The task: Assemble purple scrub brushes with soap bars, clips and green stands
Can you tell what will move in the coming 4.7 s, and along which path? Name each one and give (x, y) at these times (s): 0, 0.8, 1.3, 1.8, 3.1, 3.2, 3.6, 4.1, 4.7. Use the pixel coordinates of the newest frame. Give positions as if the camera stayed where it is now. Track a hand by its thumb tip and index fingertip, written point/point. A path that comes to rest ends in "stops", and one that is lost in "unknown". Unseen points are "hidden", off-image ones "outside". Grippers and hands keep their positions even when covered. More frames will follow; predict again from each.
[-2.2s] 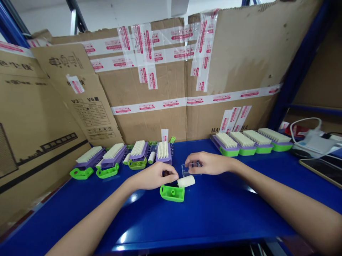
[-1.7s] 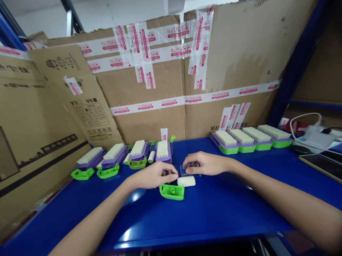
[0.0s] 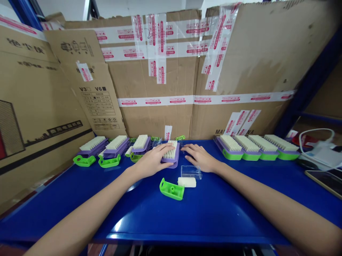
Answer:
purple scrub brush: (171, 154) (171, 156) (173, 155) (174, 154) (178, 152) (178, 151) (177, 152) (176, 152) (179, 154)
small green-ended clip: (181, 138) (182, 143) (186, 148) (186, 149) (198, 149) (197, 150) hidden hidden hidden
left hand: (171, 162)/(175, 148) (176, 168)/(177, 150) (175, 164)/(178, 150) (174, 162)/(180, 150) (174, 159)/(181, 150) (173, 158)/(180, 151) (174, 159)/(179, 152) (176, 161)/(178, 152) (173, 157)/(175, 152)
right hand: (186, 156)/(180, 151) (197, 152)/(195, 148) (204, 151)/(196, 147) (202, 153)/(192, 149) (196, 152)/(197, 147) (194, 154)/(194, 147) (193, 156)/(190, 149) (190, 154)/(184, 144) (188, 155)/(184, 144)

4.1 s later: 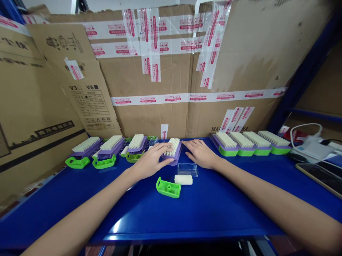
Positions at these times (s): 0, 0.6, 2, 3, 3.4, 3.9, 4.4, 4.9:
purple scrub brush: (173, 151) (175, 152) (180, 153) stops
left hand: (172, 159)/(175, 151) (169, 155)/(171, 151) (169, 153)/(174, 151) (168, 152)/(168, 153) (168, 153)/(167, 154) (170, 155)/(170, 153) (169, 155)/(171, 152) (169, 156)/(169, 154)
right hand: (186, 152)/(181, 143) (185, 153)/(181, 143) (186, 150)/(186, 149) stops

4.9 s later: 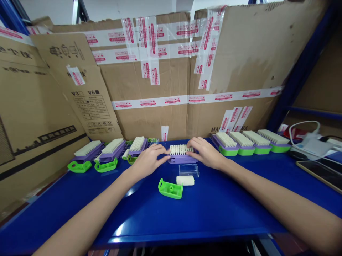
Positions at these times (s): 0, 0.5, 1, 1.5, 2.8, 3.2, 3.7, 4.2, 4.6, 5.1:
left hand: (170, 157)/(170, 155) (169, 157)/(167, 159) (169, 157)/(165, 160) (169, 154)/(167, 156) (169, 151)/(169, 155) stops
right hand: (187, 153)/(188, 151) (187, 153)/(188, 150) (187, 153)/(188, 150) (187, 153)/(188, 150) (187, 154)/(187, 150) (187, 154)/(187, 150) (187, 154)/(187, 150) (188, 154)/(187, 150) (187, 153)/(187, 150) (187, 153)/(184, 143)

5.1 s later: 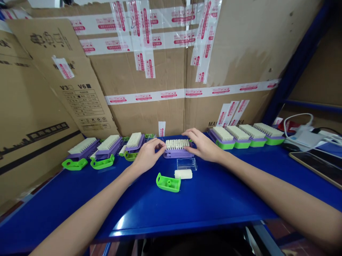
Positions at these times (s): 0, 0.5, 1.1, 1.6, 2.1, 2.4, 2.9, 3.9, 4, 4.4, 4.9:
purple scrub brush: (178, 148) (180, 148) (181, 148) (181, 148) (182, 147) (183, 148) (181, 144) (179, 140) stops
green plastic stand: (168, 183) (168, 183) (168, 183) (168, 183) (167, 174) (162, 148) (160, 140) (160, 147) (160, 147) (163, 148) (160, 145)
left hand: (165, 147)/(165, 149) (168, 148)/(167, 151) (168, 153)/(169, 155) (170, 172)/(170, 168) (163, 180)/(167, 172) (162, 155)/(162, 150) (161, 139)/(159, 136) (160, 137)/(162, 139) (161, 137)/(163, 140) (165, 140)/(166, 137) (170, 149)/(165, 136)
right hand: (184, 148)/(181, 138) (185, 154)/(182, 139) (187, 153)/(183, 139) (186, 154)/(184, 139) (186, 154)/(184, 139) (186, 155)/(184, 139) (185, 151)/(184, 134) (184, 149)/(183, 130) (183, 150)/(182, 130) (183, 149)/(183, 130) (182, 147)/(184, 132)

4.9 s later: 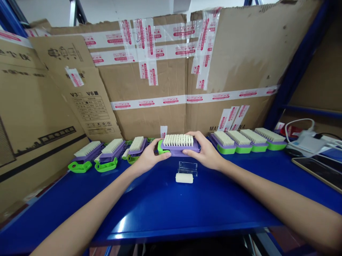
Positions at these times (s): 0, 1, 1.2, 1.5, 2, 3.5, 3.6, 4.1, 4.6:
right hand: (184, 151)/(185, 136) (184, 149)/(185, 139) (183, 149)/(184, 141) stops

